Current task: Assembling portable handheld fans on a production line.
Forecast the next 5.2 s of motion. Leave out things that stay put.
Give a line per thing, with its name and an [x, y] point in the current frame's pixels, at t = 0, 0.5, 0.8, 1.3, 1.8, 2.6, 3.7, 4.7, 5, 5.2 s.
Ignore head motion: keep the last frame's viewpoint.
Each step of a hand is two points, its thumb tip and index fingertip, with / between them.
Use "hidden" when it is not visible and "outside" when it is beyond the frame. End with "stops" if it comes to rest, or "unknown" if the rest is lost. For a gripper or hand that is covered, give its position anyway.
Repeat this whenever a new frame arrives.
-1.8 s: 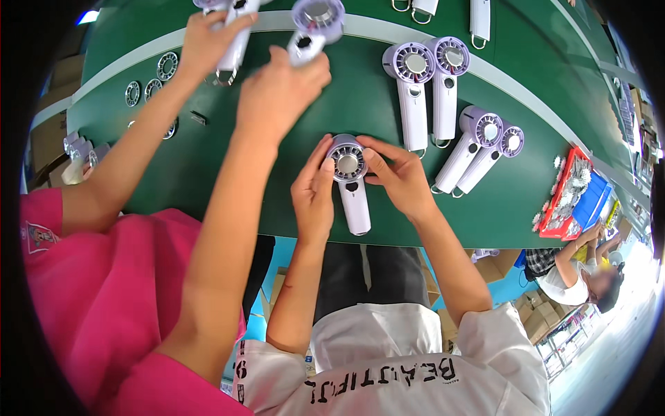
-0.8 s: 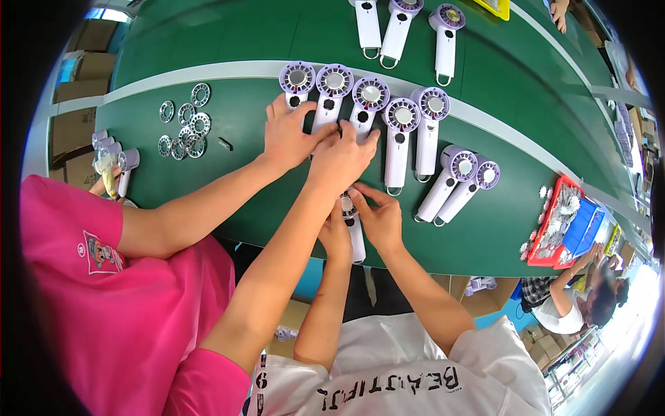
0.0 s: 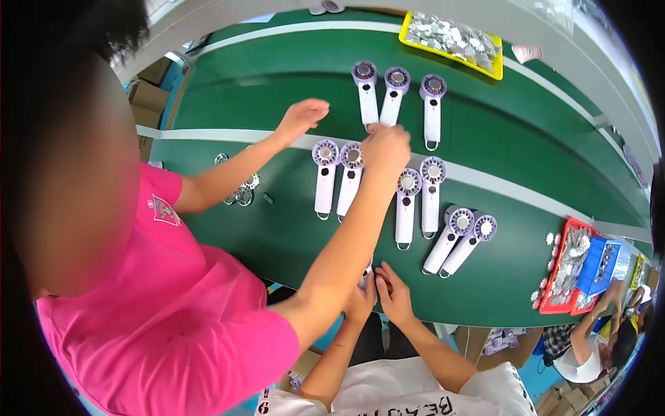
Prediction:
purple and white handheld fan: [366, 275] [278, 212] [284, 220] [284, 220] [284, 220] [284, 220] [284, 220] hidden hidden hidden
purple and white handheld fan: [406, 205] [406, 205] [406, 205] [406, 205] [406, 205] [406, 205] [406, 205] [400, 238] [406, 276] [402, 274]
left hand: [373, 271]/[345, 254] [339, 261]/[316, 251] [361, 262]/[335, 250] [383, 271]/[370, 253] [435, 191]/[451, 191] [383, 274]/[381, 255] [391, 261]/[394, 249] [403, 276]/[396, 262] [407, 306]/[394, 290] [403, 281]/[390, 256]
right hand: [382, 274]/[384, 258] [395, 208]/[411, 180] [399, 222]/[414, 194] [483, 288]/[496, 284] [488, 282]/[500, 275] [489, 281]/[501, 273] [495, 270]/[508, 262] [476, 290]/[488, 279] [424, 276]/[433, 253] [421, 280]/[426, 253]

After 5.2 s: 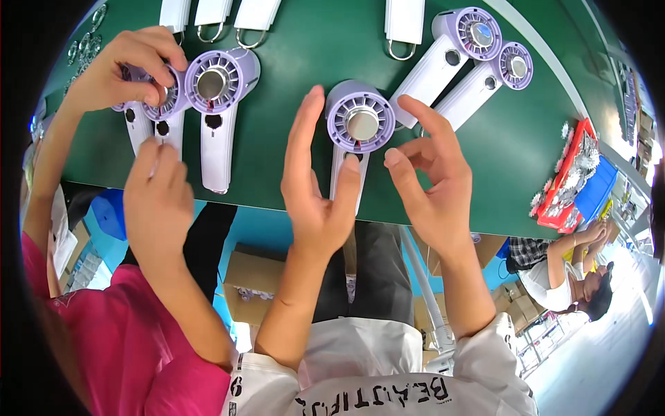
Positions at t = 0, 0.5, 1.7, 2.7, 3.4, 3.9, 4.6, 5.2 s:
purple and white handheld fan: [354, 140] [362, 145] [332, 125] hidden hidden [287, 129] stops
purple and white handheld fan: [445, 64] [445, 64] [422, 117] [415, 110] [395, 113] [392, 160] stops
left hand: [353, 158]/[322, 103] [354, 140]/[345, 83] [335, 124]/[311, 67] [398, 117]/[407, 60] [392, 114]/[408, 62] [470, 96]/[477, 29] [474, 94]/[484, 49] [460, 81]/[473, 46]
right hand: [390, 156]/[404, 101] [376, 156]/[394, 98] [430, 136]/[456, 98] [385, 162]/[435, 112] [374, 166]/[416, 116] [433, 112]/[484, 91] [435, 125]/[470, 99] [431, 123]/[467, 97]

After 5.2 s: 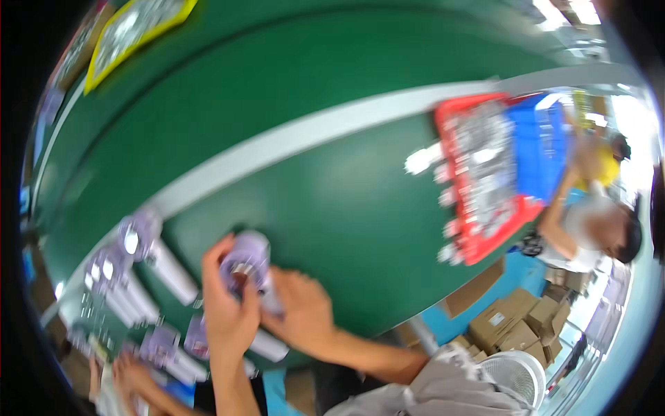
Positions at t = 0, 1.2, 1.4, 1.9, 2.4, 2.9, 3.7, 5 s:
purple and white handheld fan: [253, 272] [253, 272] [246, 284] [255, 279] [257, 279] [256, 279] [268, 272] hidden
left hand: [244, 280]/[232, 242] [242, 290]/[234, 247] [238, 293]/[228, 254] [249, 288]/[238, 242] [251, 288]/[241, 242] [252, 289]/[237, 246] [261, 285]/[248, 243] [328, 222]/[297, 198]
right hand: [264, 304]/[274, 264] [260, 303]/[265, 269] [258, 313]/[262, 275] [270, 303]/[271, 268] [274, 303]/[274, 269] [272, 305]/[272, 270] [277, 302]/[281, 266] [345, 237]/[354, 210]

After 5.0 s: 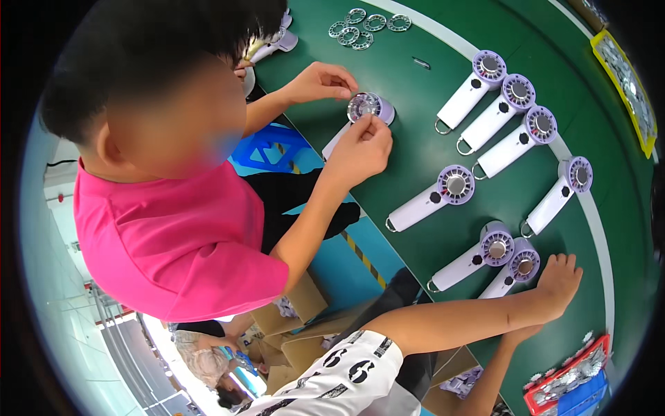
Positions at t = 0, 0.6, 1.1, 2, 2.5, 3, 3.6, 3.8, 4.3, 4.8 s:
purple and white handheld fan: [432, 199] [432, 199] [432, 199] [432, 199] [432, 199] [445, 192] [436, 205] [436, 203] [436, 202] [442, 225]
left hand: [555, 299]/[569, 275] [560, 308]/[575, 291] [518, 257]/[518, 200] [487, 126]/[481, 98] [471, 125]/[465, 96] [445, 189]/[441, 166] [426, 232]/[426, 213] [425, 232]/[428, 213] [423, 228]/[424, 210] [427, 248]/[430, 228]
right hand: [522, 303]/[540, 302] [532, 304]/[549, 302] [536, 306]/[551, 303] [533, 306]/[547, 299] [537, 320]/[553, 310] [533, 318]/[553, 311] [438, 289]/[473, 283] [442, 271]/[483, 270] [453, 267]/[482, 267] [455, 272]/[471, 268]

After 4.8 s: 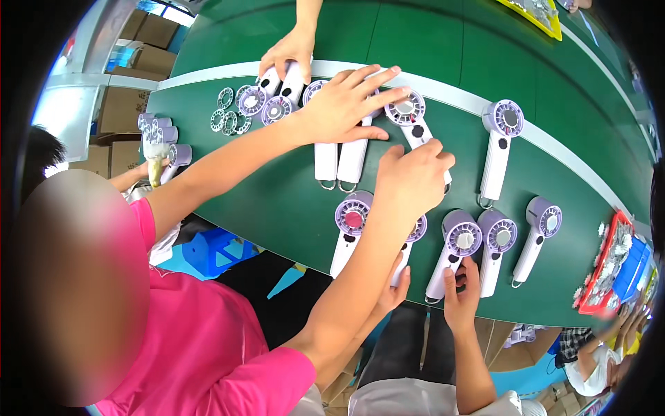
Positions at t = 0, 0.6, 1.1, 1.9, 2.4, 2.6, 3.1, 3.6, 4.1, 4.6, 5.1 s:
purple and white handheld fan: [453, 252] [454, 246] [452, 253] [442, 249] [442, 248] [442, 247] [437, 246] [437, 248] [437, 248] [433, 243] [445, 243]
purple and white handheld fan: [408, 241] [408, 233] [410, 241] [405, 237] [403, 235] [401, 233] [400, 233] [401, 234] [399, 229] [403, 229] [406, 235]
left hand: [407, 269]/[399, 252] [405, 265]/[401, 248] [414, 268]/[409, 252] [408, 266]/[402, 249] [406, 265]/[399, 248] [402, 266]/[395, 246] [403, 265]/[391, 245] [403, 265]/[393, 245] [389, 255]/[382, 237] [396, 258]/[390, 241] [411, 264]/[403, 247]
right hand: [445, 271]/[458, 257] [453, 259]/[457, 250] [448, 265]/[457, 253] [434, 267]/[450, 248] [437, 266]/[451, 248] [440, 266]/[450, 249] [448, 258]/[448, 250] [456, 279]/[451, 266] [445, 251]/[442, 252] [423, 271]/[452, 253] [432, 269]/[457, 243]

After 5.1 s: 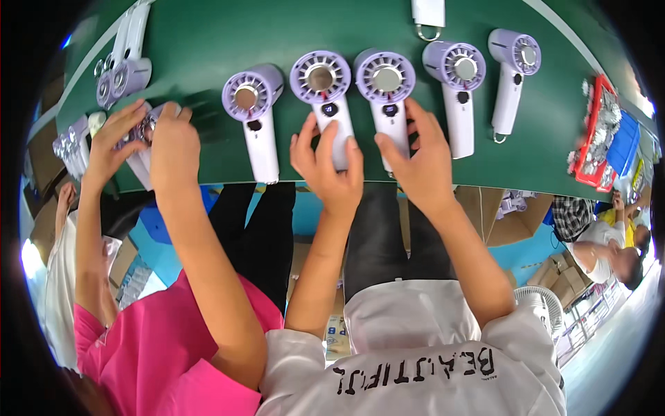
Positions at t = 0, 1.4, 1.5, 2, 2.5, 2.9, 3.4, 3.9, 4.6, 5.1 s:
purple and white handheld fan: [327, 104] [330, 104] [330, 104] [330, 106] [335, 105] [319, 107] [315, 104] [314, 106] [309, 109] [315, 109]
left hand: [351, 141]/[332, 122] [351, 137]/[336, 119] [351, 138]/[335, 119] [351, 140]/[337, 122] [354, 139]/[336, 120] [348, 142]/[321, 125] [348, 139]/[303, 123] [351, 142]/[308, 127] [350, 146]/[306, 134] [356, 147]/[311, 135]
right hand: [380, 139]/[403, 101] [393, 124]/[399, 101] [393, 124]/[398, 101] [393, 128]/[400, 104] [394, 127]/[404, 105] [382, 131]/[393, 106] [385, 127]/[393, 100] [385, 133]/[395, 107] stops

